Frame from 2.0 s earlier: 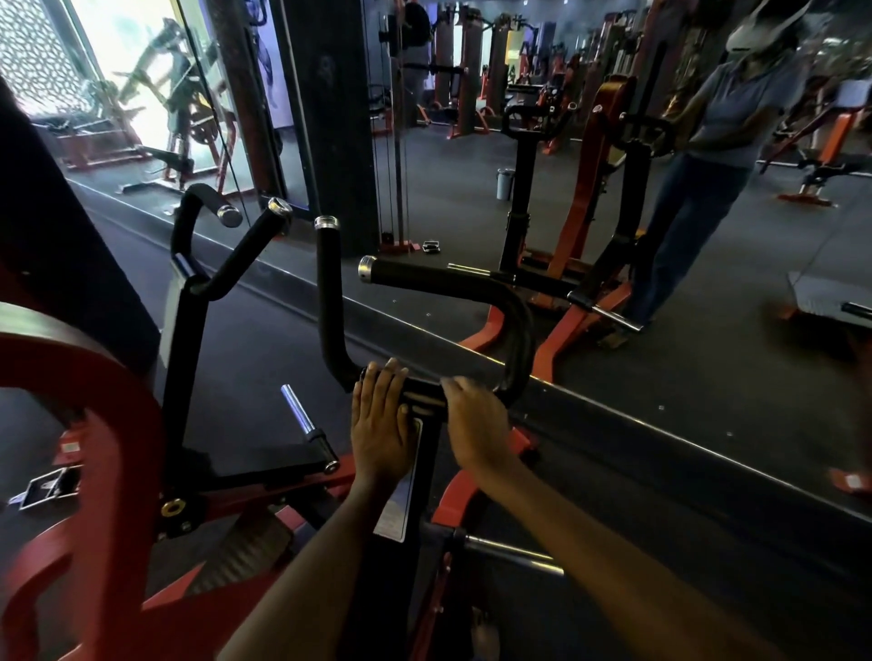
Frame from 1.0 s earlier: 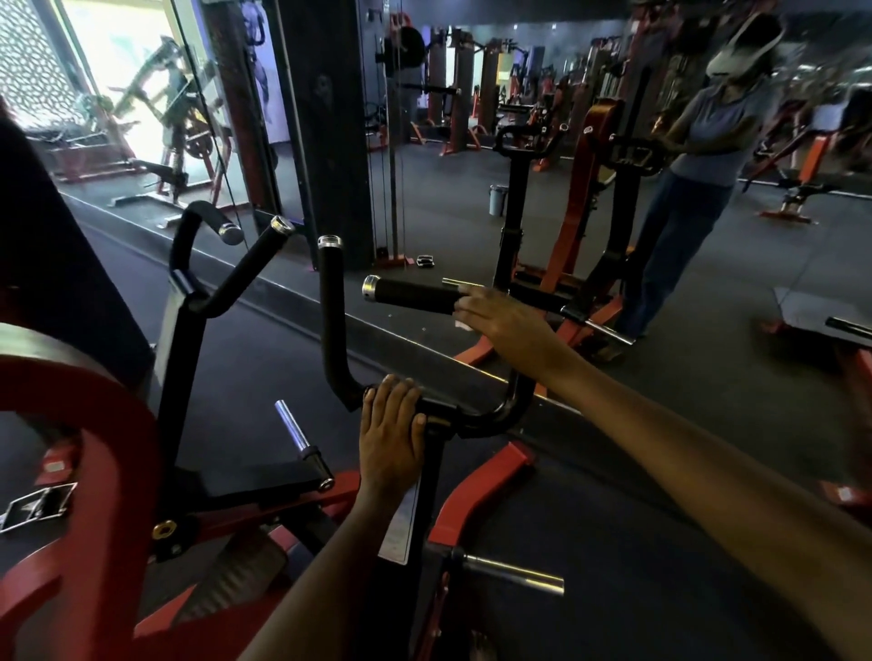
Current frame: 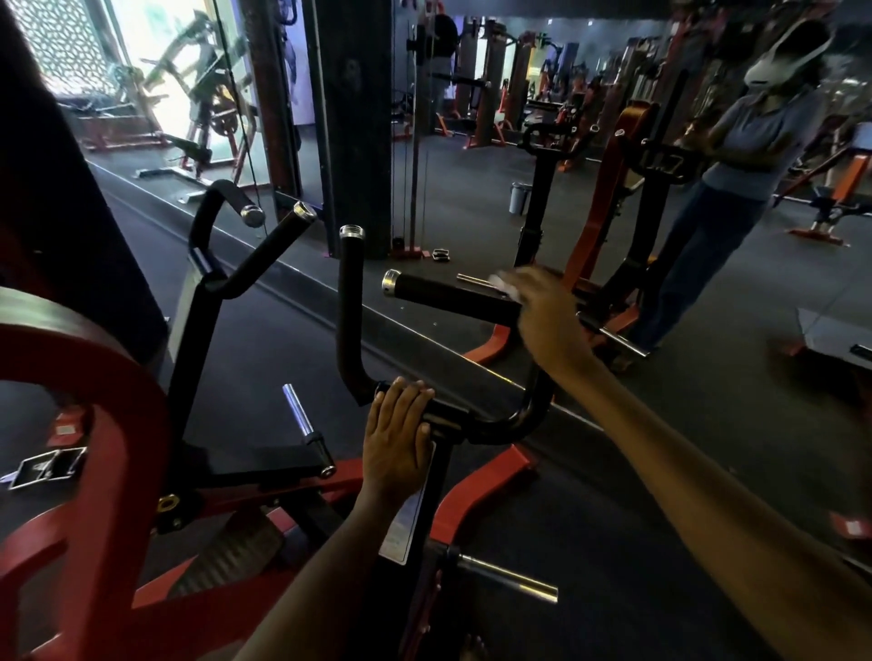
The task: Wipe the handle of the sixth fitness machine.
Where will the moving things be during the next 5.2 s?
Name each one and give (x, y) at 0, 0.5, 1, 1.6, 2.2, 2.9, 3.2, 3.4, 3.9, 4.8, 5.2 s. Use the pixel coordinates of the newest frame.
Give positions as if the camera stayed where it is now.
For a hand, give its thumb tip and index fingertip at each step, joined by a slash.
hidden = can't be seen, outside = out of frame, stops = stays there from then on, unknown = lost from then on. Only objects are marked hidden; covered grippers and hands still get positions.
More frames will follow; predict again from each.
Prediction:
crumpled white wipe: (504, 285) (513, 315) (448, 283) (567, 294) (527, 378) (342, 348) (296, 284) (294, 271) (305, 285) (324, 309) (330, 278)
left hand: (421, 414)/(424, 386) (421, 414)/(425, 386) (419, 413)/(420, 387) (421, 415)/(424, 387) (430, 424)/(410, 389) (232, 370)/(183, 323) (91, 289)/(11, 234) (47, 277)/outside (63, 321)/outside (61, 319)/outside (74, 328)/outside
right hand: (524, 297)/(504, 277) (542, 340)/(510, 331) (464, 286)/(445, 287) (570, 308)/(562, 287) (523, 422)/(501, 412) (342, 344)/(331, 334) (306, 288)/(300, 283) (296, 260)/(299, 260) (329, 285)/(327, 281) (325, 322)/(327, 326) (338, 280)/(337, 279)

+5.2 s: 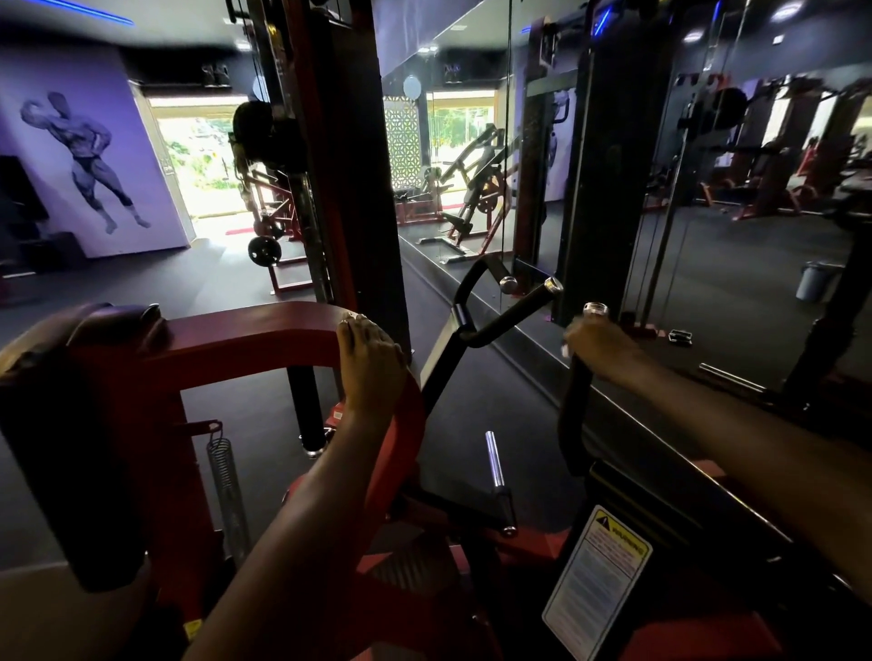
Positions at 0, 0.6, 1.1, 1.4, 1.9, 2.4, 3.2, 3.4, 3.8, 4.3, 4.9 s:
crumpled white wipe: (567, 348) (564, 367) (561, 383) (568, 330) hidden hidden (569, 316) (556, 384) (555, 400) (594, 430) (596, 391)
left hand: (396, 352)/(362, 338) (396, 348)/(364, 329) (394, 357)/(367, 340) (394, 357)/(368, 340) (396, 363)/(369, 342) (398, 367)/(374, 351) (412, 379)/(392, 336) (412, 378)/(393, 339) stops
right hand: (574, 351)/(573, 349) (555, 382)/(550, 386) (594, 419)/(590, 408) (578, 342)/(578, 340) (590, 362)/(608, 345) (583, 431)/(586, 429) (573, 334)/(574, 332) (559, 378)/(560, 382) (569, 395)/(552, 395) (590, 418)/(585, 423) (592, 390)/(580, 385)

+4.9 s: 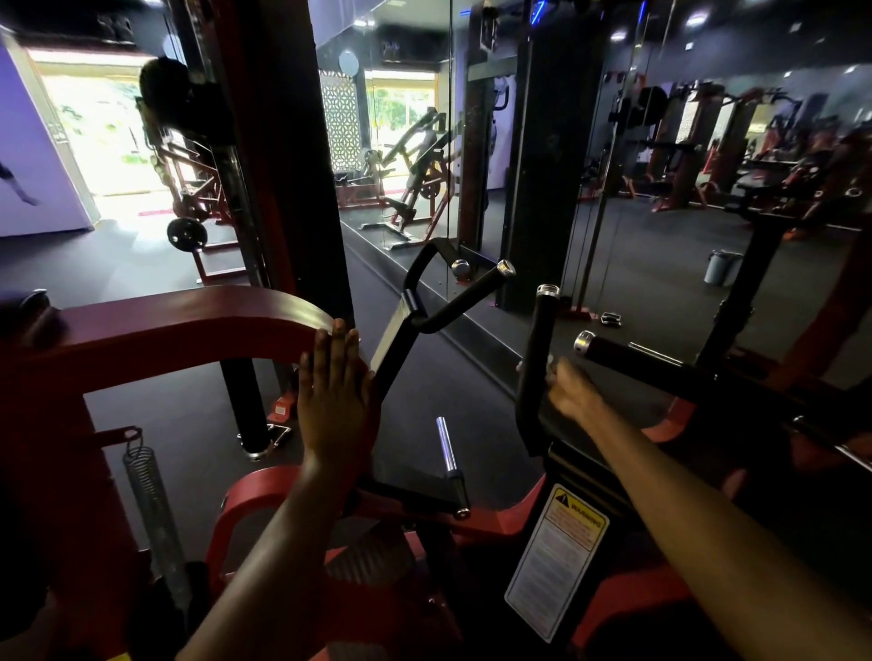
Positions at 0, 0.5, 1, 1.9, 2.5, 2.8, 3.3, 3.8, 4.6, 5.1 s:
crumpled white wipe: (550, 372) (531, 286) (515, 305) (526, 312) (521, 353) hidden hidden hidden hidden (525, 386)
right hand: (547, 370)/(536, 366) (535, 286)/(537, 287) (522, 314)/(517, 309) (529, 313)/(529, 313) (521, 351)/(519, 348) (527, 345)/(523, 344) (516, 359)/(511, 363) (548, 379)/(549, 378) (535, 302)/(521, 279) (532, 420)/(506, 400)

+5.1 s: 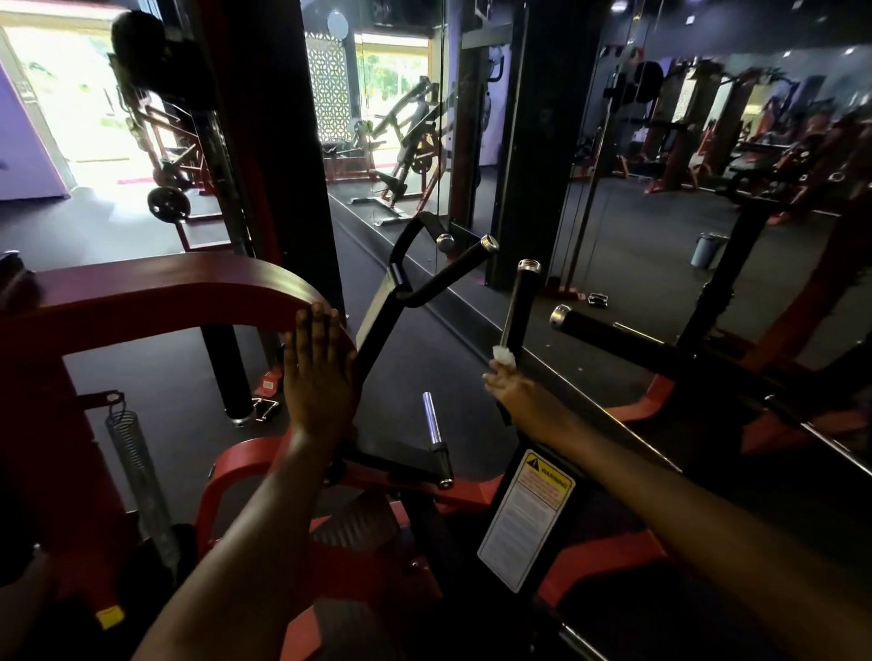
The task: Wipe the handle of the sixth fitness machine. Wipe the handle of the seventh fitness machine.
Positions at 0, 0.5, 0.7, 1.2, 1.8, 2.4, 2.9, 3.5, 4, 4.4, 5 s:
crumpled white wipe: (503, 358) (442, 385) (389, 455) outside hidden hidden hidden hidden hidden hidden hidden
left hand: (347, 348)/(321, 311) (330, 381)/(309, 340) (289, 473)/(273, 436) unknown
right hand: (508, 391)/(484, 372) (454, 371)/(451, 361) (407, 432)/(393, 430) outside unknown

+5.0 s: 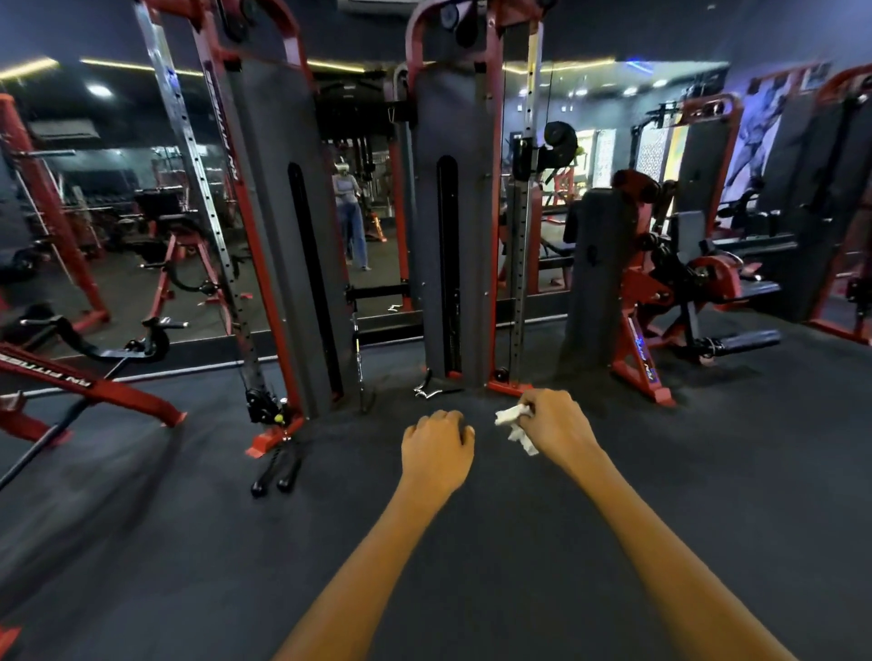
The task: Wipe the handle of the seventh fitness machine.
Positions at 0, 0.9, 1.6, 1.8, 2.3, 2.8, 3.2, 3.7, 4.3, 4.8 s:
crumpled white wipe: (515, 424) (502, 271) (507, 228) (507, 215) (526, 173) (516, 152) (513, 138) (514, 137) (514, 151) (512, 153)
left hand: (468, 425)/(461, 421) (482, 269)/(480, 272) (484, 227)/(483, 230) (486, 220)/(485, 223) (490, 187)/(490, 181) (516, 152)/(517, 142) (524, 151)/(524, 140) stops
right hand: (524, 415)/(520, 417) (504, 267)/(503, 267) (509, 224)/(509, 226) (510, 213)/(510, 215) (528, 174)/(528, 170) (520, 161)/(517, 149) (516, 146)/(514, 136) (514, 146)/(514, 139) (509, 164)/(513, 163) (511, 164)/(513, 155)

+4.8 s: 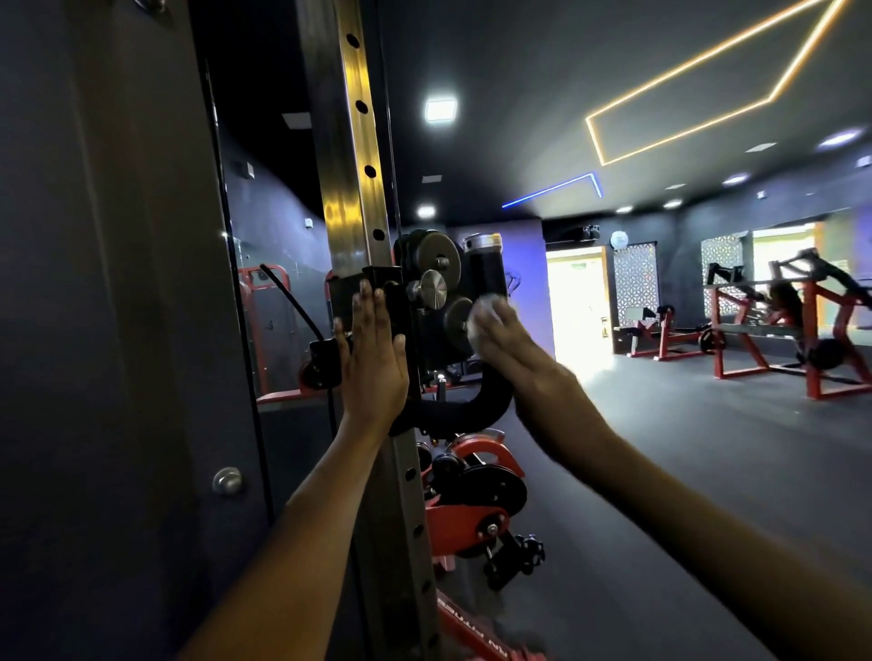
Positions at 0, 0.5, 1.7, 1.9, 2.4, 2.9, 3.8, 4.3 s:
crumpled white wipe: (484, 316) (502, 294) (522, 275) (526, 272) (505, 325) (451, 397) (454, 433) (426, 439)
left hand: (397, 335)/(371, 293) (397, 336)/(370, 294) (400, 340)/(372, 297) (396, 333)/(367, 291) (382, 335)/(356, 294) (373, 341)/(357, 300) stops
right hand: (522, 367)/(476, 327) (523, 346)/(506, 285) (508, 384)/(491, 383) (548, 286)/(528, 251) (523, 353)/(498, 316) (429, 448)/(423, 413) (466, 491)/(450, 466) (430, 438)/(421, 428)

